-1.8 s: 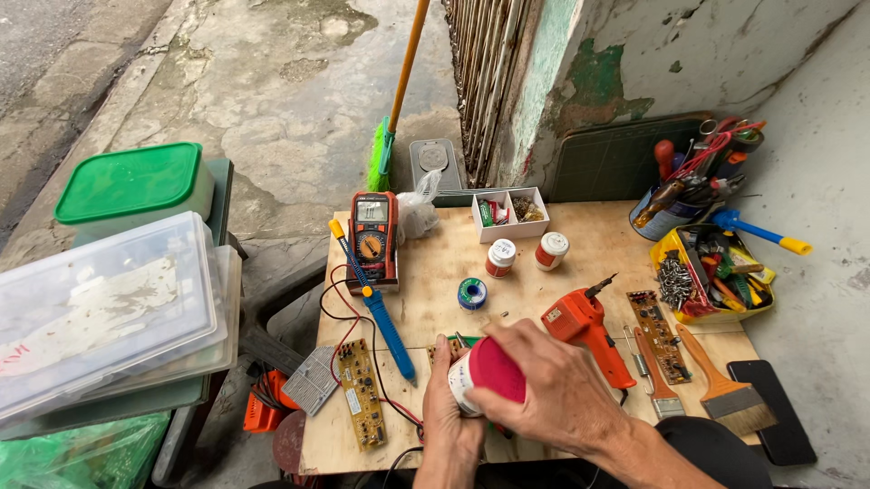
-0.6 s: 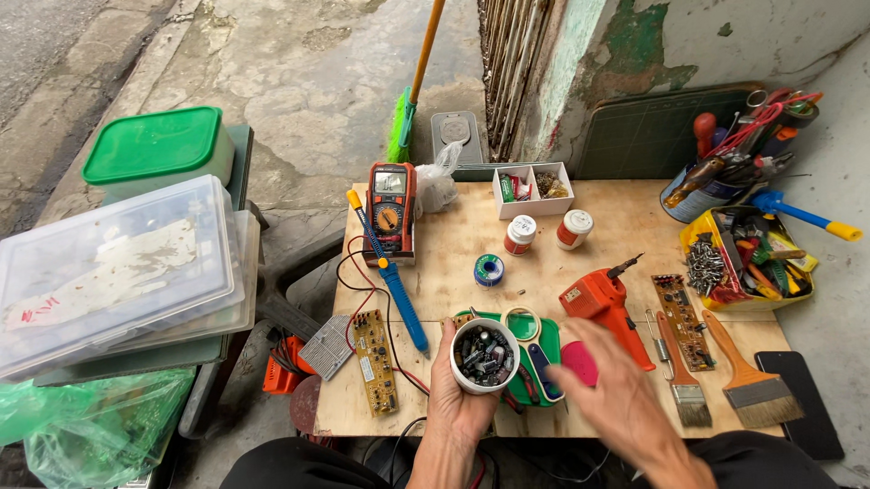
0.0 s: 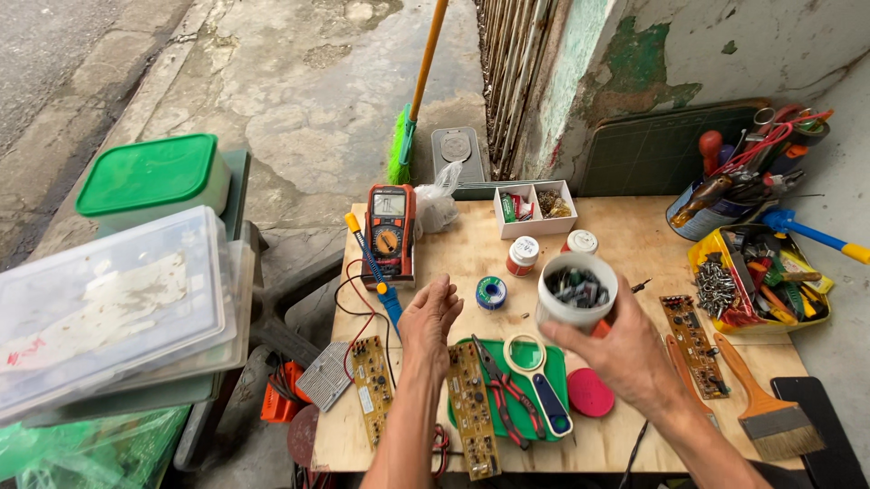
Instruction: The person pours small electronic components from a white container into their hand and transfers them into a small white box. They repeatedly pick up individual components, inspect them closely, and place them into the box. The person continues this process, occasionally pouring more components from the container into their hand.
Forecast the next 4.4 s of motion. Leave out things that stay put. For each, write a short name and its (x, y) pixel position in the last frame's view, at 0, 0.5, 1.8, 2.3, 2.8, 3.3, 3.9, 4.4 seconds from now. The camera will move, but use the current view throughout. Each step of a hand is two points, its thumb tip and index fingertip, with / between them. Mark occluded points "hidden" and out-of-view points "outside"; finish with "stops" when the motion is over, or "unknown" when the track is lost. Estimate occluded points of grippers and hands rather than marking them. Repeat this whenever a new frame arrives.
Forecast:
white plastic jar: (576, 295) (547, 281) (578, 264) (587, 273) (577, 279) (539, 302) (515, 337) (518, 320)
left hand: (445, 278)/(446, 280) (436, 281)/(449, 278) (520, 305)/(522, 300) (511, 324)/(522, 315) (480, 308)/(482, 309) (445, 311)/(442, 300) (459, 298)/(492, 287) (458, 292)/(479, 276)
right hand: (546, 332)/(580, 272) (526, 309)/(552, 269) (554, 295)/(583, 254) (569, 305)/(596, 261) (553, 310)/(586, 273) (524, 340)/(538, 292) (524, 369)/(509, 307) (521, 351)/(515, 290)

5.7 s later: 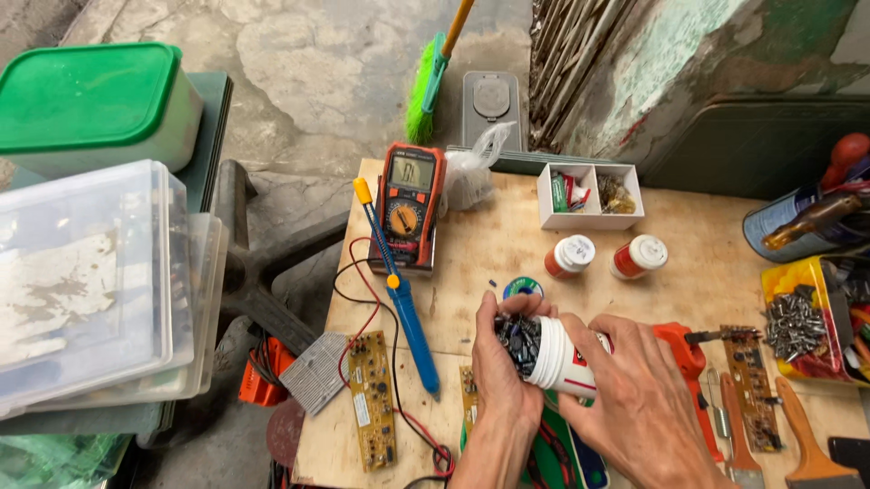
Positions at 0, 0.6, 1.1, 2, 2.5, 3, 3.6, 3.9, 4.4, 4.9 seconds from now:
white plastic jar: (565, 357) (567, 358) (574, 362) (567, 356) (566, 344) (569, 344) (574, 341) (626, 307) (589, 308) (598, 314)
handful of small capacitors: (513, 337) (507, 338) (503, 339) (502, 341) (499, 341) (500, 343) (498, 344) (483, 341) (465, 361) (462, 380)
left hand: (488, 295)/(521, 302) (484, 293)/(503, 303) (482, 297)/(495, 309) (482, 299)/(490, 311) (477, 300)/(486, 313) (479, 301)/(487, 314) (479, 302)/(485, 315) (461, 302)/(470, 307) (446, 318)/(453, 326) (448, 333)/(453, 340)
right hand: (572, 395)/(562, 318) (570, 396)/(566, 320) (559, 398)/(571, 321) (557, 394)/(568, 320) (559, 375)/(570, 313) (567, 374)/(575, 309) (562, 374)/(580, 306) (591, 338)/(654, 270) (560, 326)/(613, 287) (660, 397)/(659, 365)

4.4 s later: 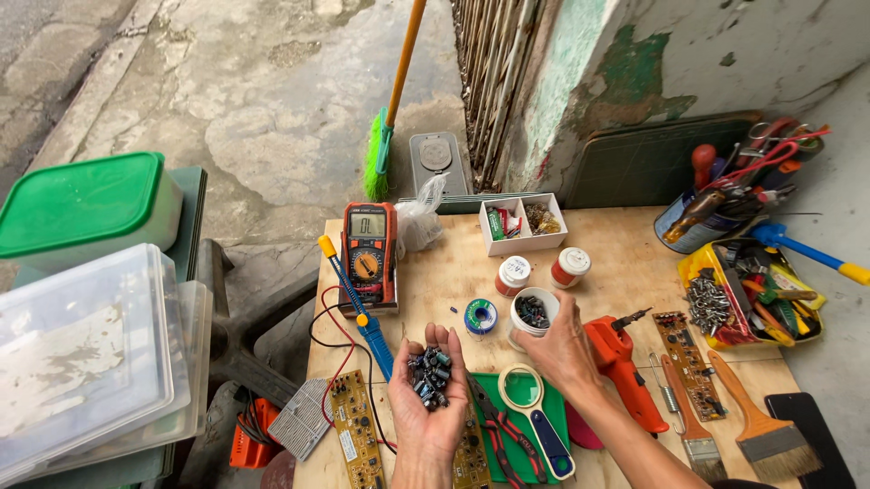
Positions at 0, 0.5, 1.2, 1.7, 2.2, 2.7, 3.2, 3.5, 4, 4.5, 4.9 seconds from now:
orange multimeter: (367, 255) (367, 255) (363, 252) (363, 247) (405, 306) (422, 340) stops
blue desoldering pump: (368, 326) (368, 326) (368, 326) (368, 326) (374, 367) (308, 405) stops
small white cardboard box: hidden hidden hidden (279, 262) (279, 262) (279, 262) (313, 243) (305, 209) (364, 194) (377, 224) (345, 360)
handful of small capacitors: (430, 376) (430, 393) (395, 436) (410, 429) (393, 432) (390, 435) (412, 429) (422, 429) (419, 427) (414, 427) (408, 401)
small brown component: hidden hidden hidden hidden (380, 300) (380, 300) (380, 300) (384, 279) (443, 254) (448, 257) (452, 259)
left hand: (408, 342)/(414, 347) (411, 354)/(415, 359) (364, 407)/(376, 412) (380, 414)/(395, 422) (362, 409)/(373, 414) (358, 404)/(372, 413) (378, 415)/(396, 424) (391, 412)/(407, 423) (390, 403)/(404, 416) (387, 394)/(397, 401) (377, 358)/(392, 365)
right hand: (511, 336)/(550, 296) (586, 374)/(586, 350) (374, 226)/(402, 219) (369, 213)/(376, 208) (418, 264)/(427, 268) (441, 307)/(457, 317) (405, 272)/(403, 281) (406, 257)/(413, 265) (452, 243)/(468, 216) (476, 263)/(470, 226) (478, 325)/(507, 274)

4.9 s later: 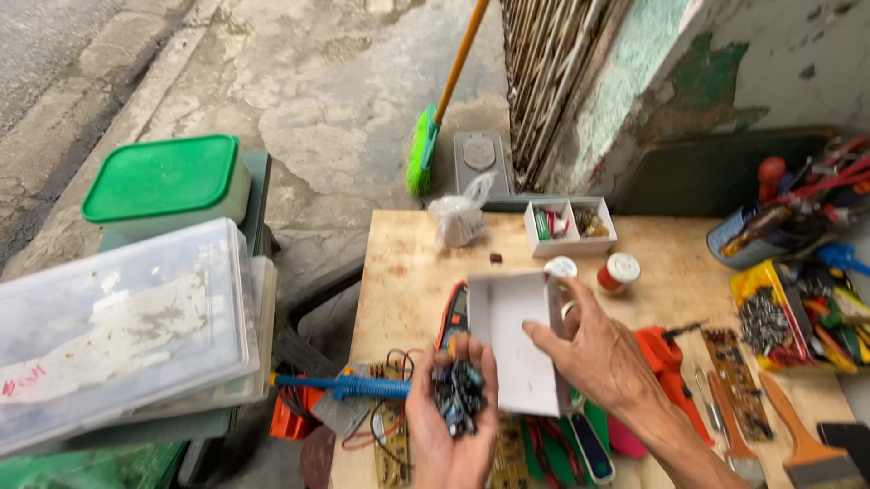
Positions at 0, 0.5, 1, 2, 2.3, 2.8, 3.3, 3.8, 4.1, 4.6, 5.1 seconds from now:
small white cardboard box: (518, 342) outside outside outside (595, 484) (569, 460) (561, 455) (557, 453) stops
handful of small capacitors: (457, 394) (499, 426) (524, 444) (551, 439) stops
small blue capacitor: hidden hidden hidden hidden hidden (548, 427) (546, 444) (546, 447) stops
left hand: (427, 349)/(443, 357) (460, 369)/(488, 374) (498, 387)/(526, 382) (486, 452)/(508, 446) (516, 443)/(518, 448) (548, 439)/(541, 422) (548, 463)/(544, 430) (553, 467)/(543, 434) (552, 464)/(542, 434) (556, 468)/(546, 437) (556, 468)/(544, 442)
right hand: (531, 327)/(560, 278) (543, 431)/(543, 378) (566, 433)/(554, 426) (574, 432)/(560, 437) (570, 430)/(555, 413) (571, 417)/(590, 442) (572, 413)/(579, 428) (570, 428)/(568, 411) (583, 432)/(585, 395) (577, 470)/(568, 449) (567, 472)/(551, 453)

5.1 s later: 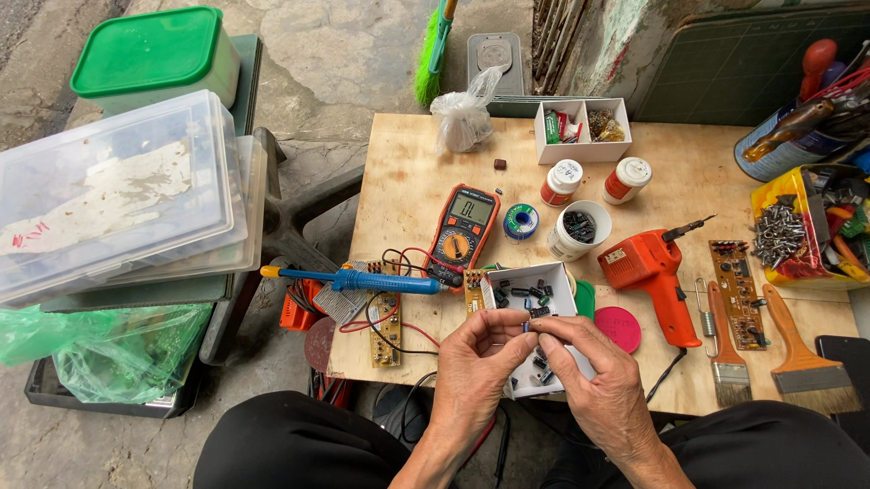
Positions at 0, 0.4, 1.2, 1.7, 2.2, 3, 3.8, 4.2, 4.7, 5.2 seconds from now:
small blue capacitor: (526, 326) (531, 325) (535, 328) (534, 330) (538, 328) (536, 329) (534, 330) (530, 329) (518, 316) (505, 248)
left hand: (536, 338)/(527, 318) (542, 337)/(533, 315) (538, 338)/(528, 311) (533, 339)/(529, 313) (534, 339)/(538, 330) (529, 336)/(535, 325) (529, 338)/(533, 326) (524, 339)/(527, 332) (516, 323)/(513, 312) (504, 261)/(502, 251)
right hand: (545, 342)/(533, 326) (543, 329)/(534, 327) (550, 329)/(536, 322) (546, 333)/(537, 329) (552, 335)/(543, 326) (546, 339)/(539, 324) (546, 342)/(539, 325) (567, 316)/(558, 310) (573, 239)/(616, 195) (554, 241)/(603, 197)

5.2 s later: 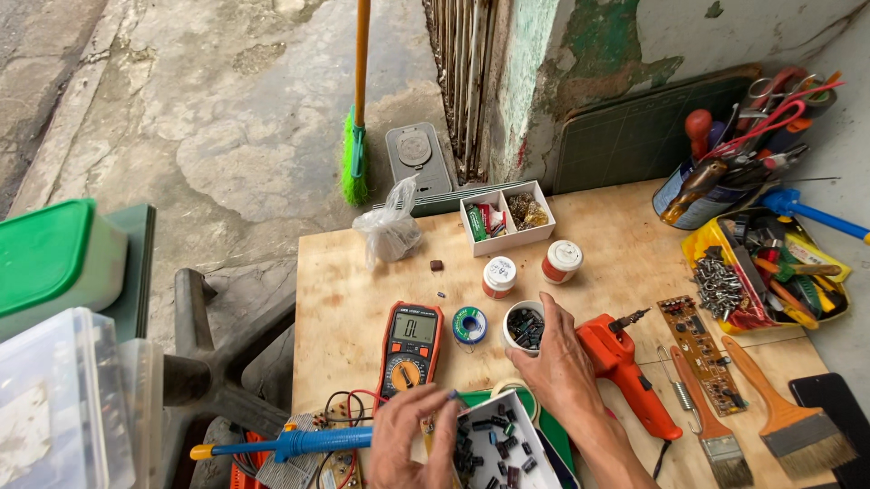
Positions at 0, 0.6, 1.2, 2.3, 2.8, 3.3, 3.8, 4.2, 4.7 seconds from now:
white plastic jar: (526, 329) (530, 331) (603, 439) outside outside outside outside outside outside
small blue capacitor: (453, 395) (486, 422) (488, 436) hidden hidden hidden hidden hidden hidden
left hand: (454, 412)/(450, 399) (488, 431)/(480, 422) (482, 450)/(476, 441) (487, 441)/(534, 426) (478, 449)/(518, 412) (468, 450)/(505, 411) (471, 442)/(506, 414) (462, 447)/(496, 411) (476, 443)/(508, 424)
right hand: (507, 350)/(544, 292) (508, 354)/(542, 302) (569, 474)/(604, 384) outside/(510, 468) outside/(524, 478) outside/(517, 473) outside/(518, 465) outside/(530, 463) outside/(519, 464)

